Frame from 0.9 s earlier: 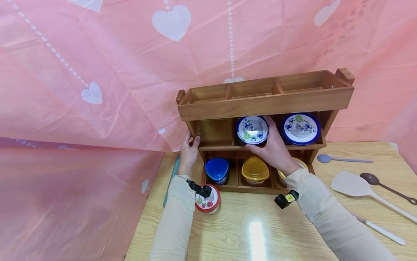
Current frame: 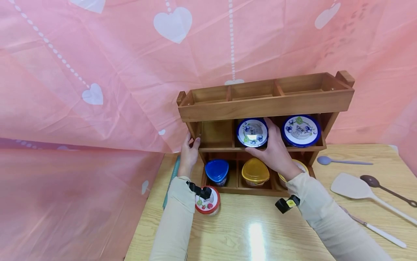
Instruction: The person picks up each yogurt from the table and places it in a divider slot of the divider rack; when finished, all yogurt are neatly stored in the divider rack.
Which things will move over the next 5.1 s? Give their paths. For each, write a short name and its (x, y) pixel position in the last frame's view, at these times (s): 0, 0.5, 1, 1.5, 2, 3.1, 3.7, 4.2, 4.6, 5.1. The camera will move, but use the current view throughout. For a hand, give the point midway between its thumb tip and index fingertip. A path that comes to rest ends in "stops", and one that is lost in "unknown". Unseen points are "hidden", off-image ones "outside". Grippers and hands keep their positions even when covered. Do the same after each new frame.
round yogurt cup with red-rimmed lid: (208, 201) (208, 201) (208, 201) (208, 201) (208, 201) (208, 201) (208, 200) (208, 200) (213, 201) (225, 198)
right hand: (262, 132) (266, 139) (261, 163) (257, 192) (238, 200) (218, 203) (217, 200) (216, 200) (221, 201) (236, 199)

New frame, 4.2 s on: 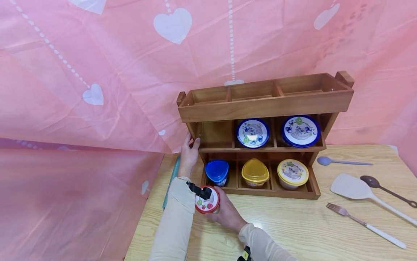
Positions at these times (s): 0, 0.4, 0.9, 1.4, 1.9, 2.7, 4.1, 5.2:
round yogurt cup with red-rimmed lid: (208, 200) (212, 201) (225, 199) (236, 188) (227, 163) (216, 144) (212, 133) (209, 134)
right hand: (216, 201) (221, 201) (236, 199) (247, 190) (240, 165) (227, 146) (221, 133) (219, 134)

